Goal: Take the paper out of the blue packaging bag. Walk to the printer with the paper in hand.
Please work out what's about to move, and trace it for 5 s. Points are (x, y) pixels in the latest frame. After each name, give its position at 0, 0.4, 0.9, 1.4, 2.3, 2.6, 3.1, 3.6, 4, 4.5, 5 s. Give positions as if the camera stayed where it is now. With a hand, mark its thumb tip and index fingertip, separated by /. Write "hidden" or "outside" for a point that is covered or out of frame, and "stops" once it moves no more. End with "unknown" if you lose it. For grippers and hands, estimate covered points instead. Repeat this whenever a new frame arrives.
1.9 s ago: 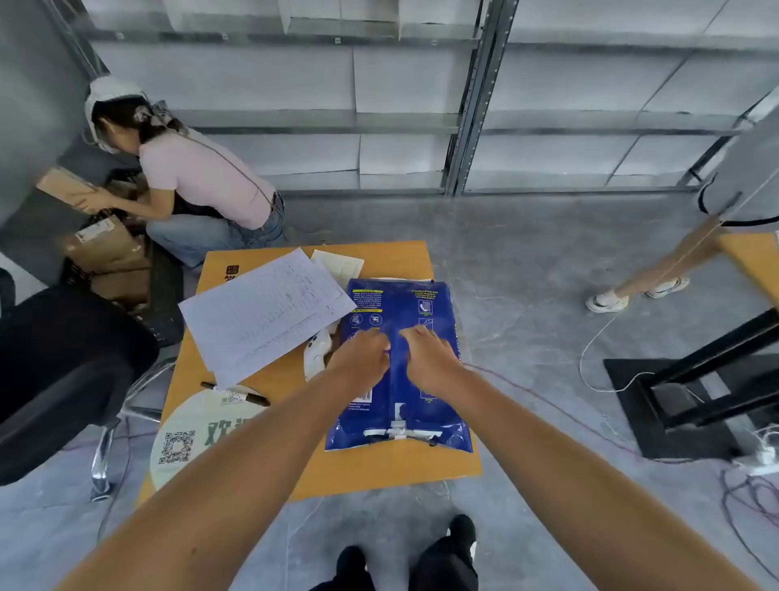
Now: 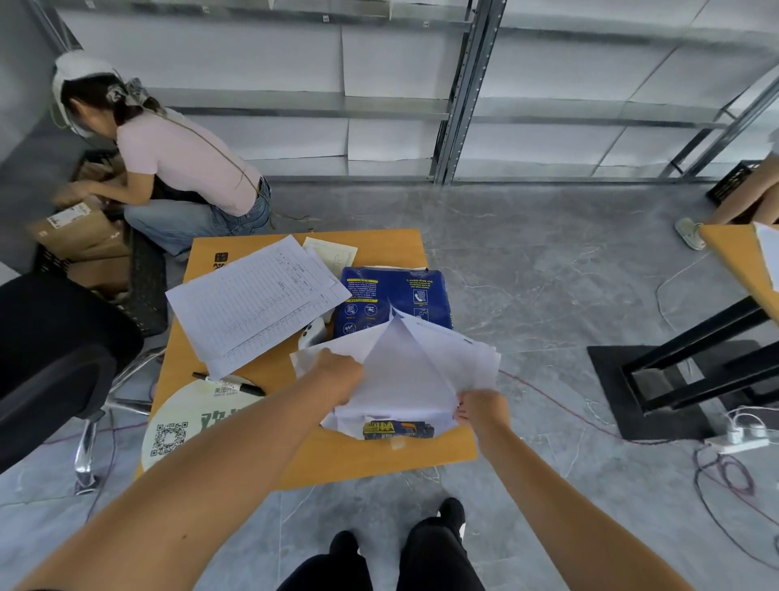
stack of white paper: (397, 375) (395, 369) (393, 399) (402, 417) (392, 472) (441, 554) hidden hidden hidden hidden hidden
left hand: (341, 397)/(343, 390) (339, 390)/(332, 402) (334, 396)/(325, 416) (361, 425)/(364, 418) (341, 478)/(347, 489) (362, 588)/outside unknown
right hand: (459, 400)/(455, 404) (442, 398)/(456, 398) (442, 454)/(432, 444) (435, 429)/(434, 426) (436, 491)/(432, 473) outside/(496, 581) unknown

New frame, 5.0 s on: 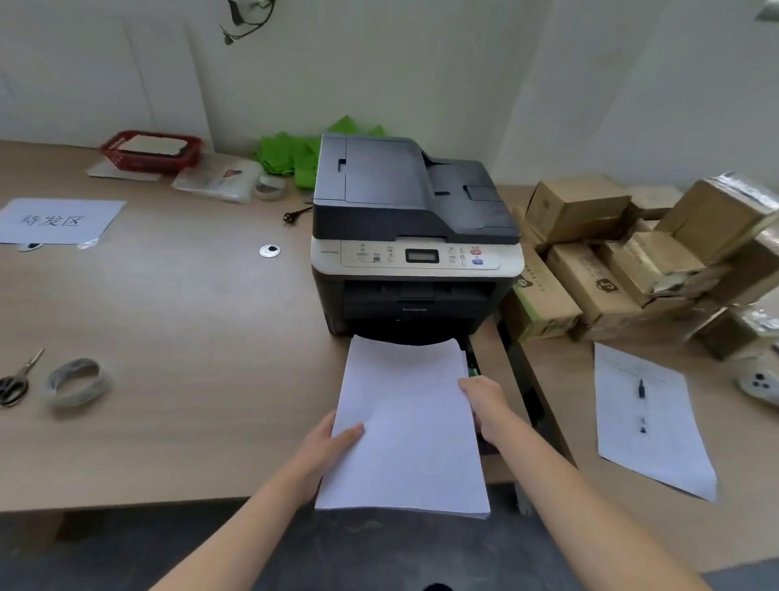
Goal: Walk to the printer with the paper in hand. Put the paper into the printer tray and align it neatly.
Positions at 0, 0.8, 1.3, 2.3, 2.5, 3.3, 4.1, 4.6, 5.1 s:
stack of white paper: (405, 422) (421, 391) (431, 387) (420, 378) (420, 373) (422, 368) stops
left hand: (368, 429)/(362, 415) (399, 392)/(393, 388) (411, 374)/(398, 378) (384, 364)/(379, 364) (383, 368)/(381, 371) (399, 420)/(385, 407) (422, 421)/(395, 392) (421, 438)/(408, 417) (404, 426)/(392, 410)
right hand: (459, 387)/(458, 399) (449, 341)/(450, 344) (463, 342)/(464, 335) (446, 343)/(459, 322) (432, 377)/(447, 348) (440, 425)/(432, 401) (450, 417)/(440, 393) (447, 425)/(450, 416) (444, 425)/(444, 422)

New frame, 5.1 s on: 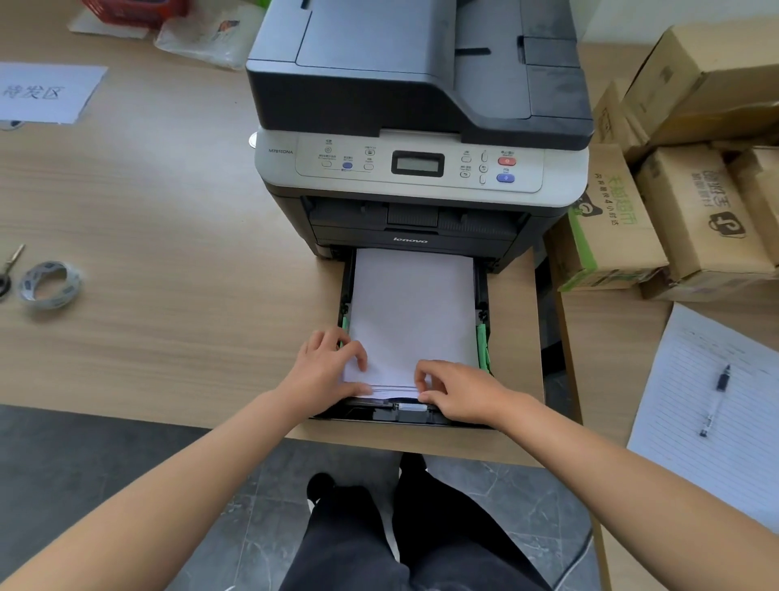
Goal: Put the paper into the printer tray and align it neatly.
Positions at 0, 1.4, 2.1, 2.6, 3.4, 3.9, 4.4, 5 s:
stack of white paper: (411, 318) (413, 345) (416, 343) (416, 358) (413, 366) (412, 360) (416, 355) (414, 350)
black printer paper tray: (411, 335) (415, 358) (417, 355) (418, 366) (415, 375) (413, 370) stops
left hand: (372, 386)/(362, 364) (353, 337)/(340, 344) (394, 425)/(392, 352) (393, 456)/(396, 376) (395, 487)/(423, 415) (422, 482)/(420, 410) (402, 453)/(407, 379) (400, 448)/(400, 407)
right hand: (419, 394)/(422, 391) (477, 338)/(487, 330) (419, 306)/(446, 261) (413, 293)/(442, 255) (413, 311)/(439, 270) (432, 282)/(441, 269) (432, 291)/(445, 258) (425, 449)/(434, 428)

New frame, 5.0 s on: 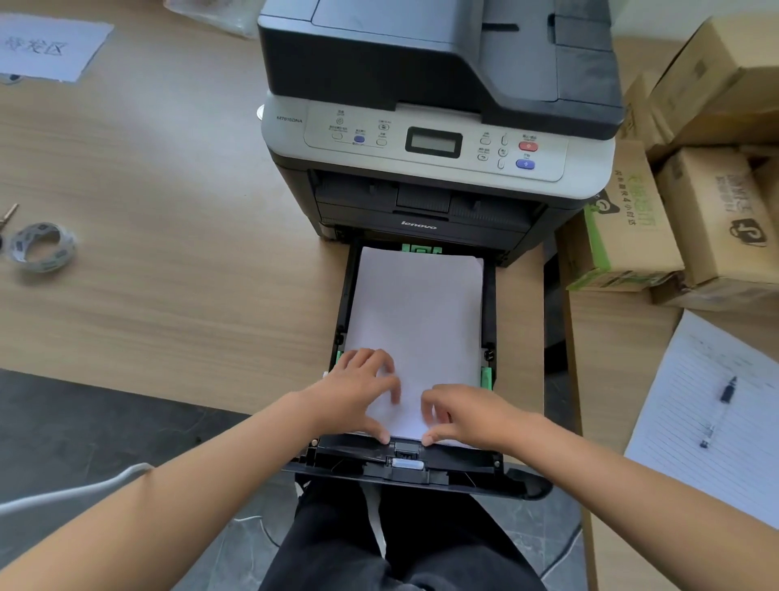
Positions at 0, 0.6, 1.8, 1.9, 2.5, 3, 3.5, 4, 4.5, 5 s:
stack of white paper: (415, 339) (413, 341) (410, 361) (411, 361) (414, 357) (415, 345) (413, 362) (412, 375) (407, 358) (409, 355)
black printer paper tray: (415, 355) (415, 355) (412, 372) stops
left hand: (394, 438)/(397, 397) (384, 432)/(381, 430) (352, 362)/(353, 334) (370, 342)/(358, 306) (385, 316)/(388, 313) (382, 298)/(373, 294) (370, 355)/(360, 328) (366, 354)/(357, 343) (356, 334)/(348, 315) (394, 425)/(394, 364)
right hand: (420, 441)/(430, 420) (417, 366)/(422, 366) (433, 281)/(449, 265) (433, 281)/(445, 267) (480, 283)/(478, 267) (467, 298)/(472, 296) (446, 357)/(483, 299) (468, 350)/(481, 309) (450, 355)/(471, 304) (426, 349)/(463, 287)

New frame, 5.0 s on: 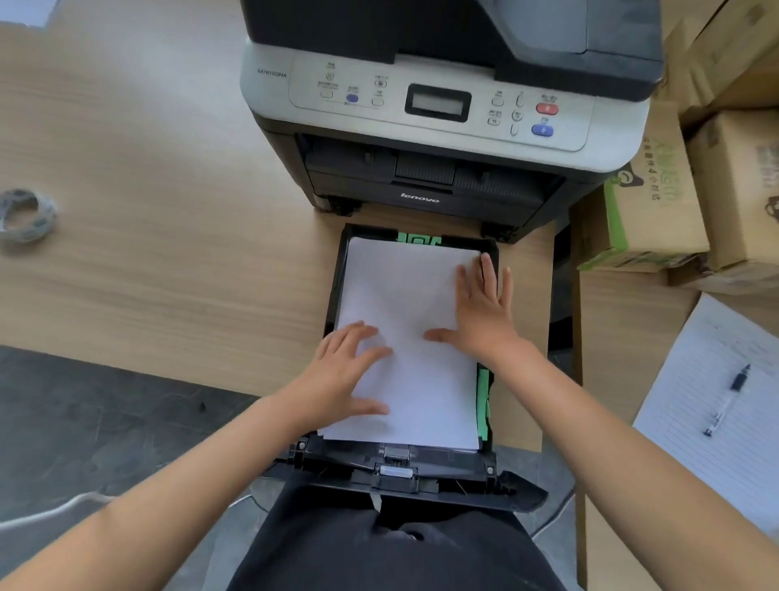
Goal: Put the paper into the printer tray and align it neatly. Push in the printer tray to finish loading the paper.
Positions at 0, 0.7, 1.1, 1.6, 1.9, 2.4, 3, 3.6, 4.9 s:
stack of white paper: (407, 338) (404, 338) (404, 347) (408, 346) (411, 338) (410, 336) (408, 334) (402, 313) (410, 261)
black printer paper tray: (407, 351) (407, 351) (405, 359) (408, 357) (410, 348) (408, 347) (408, 346) (401, 328) (408, 286)
left hand: (388, 409)/(390, 346) (328, 435)/(343, 375) (319, 410)/(326, 398) (308, 407)/(324, 388) (327, 392)/(336, 378) (314, 378)/(332, 369) (325, 365)/(321, 360) (316, 339)/(312, 333) (322, 293)/(316, 285)
right hand: (424, 331)/(466, 265) (429, 449)/(411, 381) (485, 428)/(484, 391) (481, 417)/(478, 386) (475, 404)/(476, 378) (481, 408)/(484, 372) (475, 379)/(488, 377) (478, 360)/(480, 359) (515, 327)/(506, 325)

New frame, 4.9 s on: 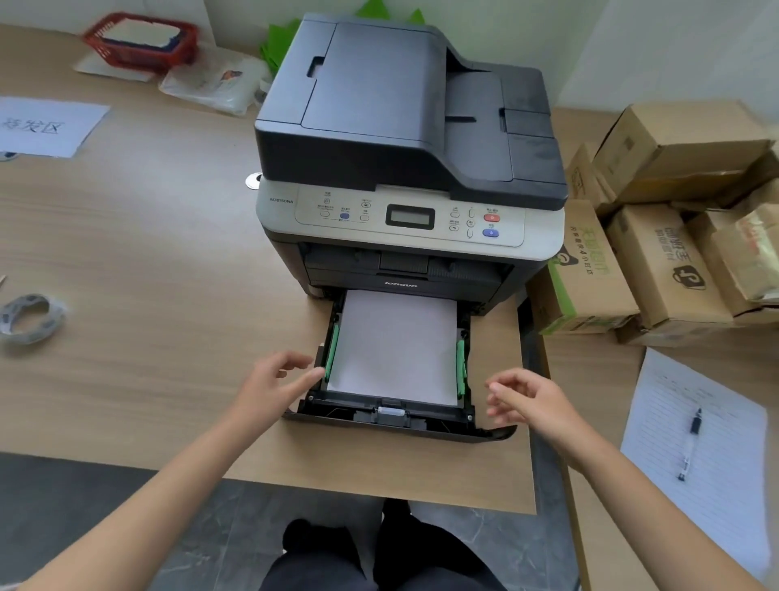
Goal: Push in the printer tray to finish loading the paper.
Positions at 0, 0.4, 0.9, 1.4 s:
stack of white paper: (397, 338) (396, 339) (402, 308) hidden
black printer paper tray: (397, 359) (394, 364) (399, 326) (395, 308)
left hand: (321, 371)/(315, 365) (289, 448)/(295, 432) (318, 367)/(315, 349) (329, 316)/(322, 304)
right hand: (493, 389)/(486, 389) (453, 462)/(456, 444) (467, 367)/(457, 359) (466, 325)/(457, 322)

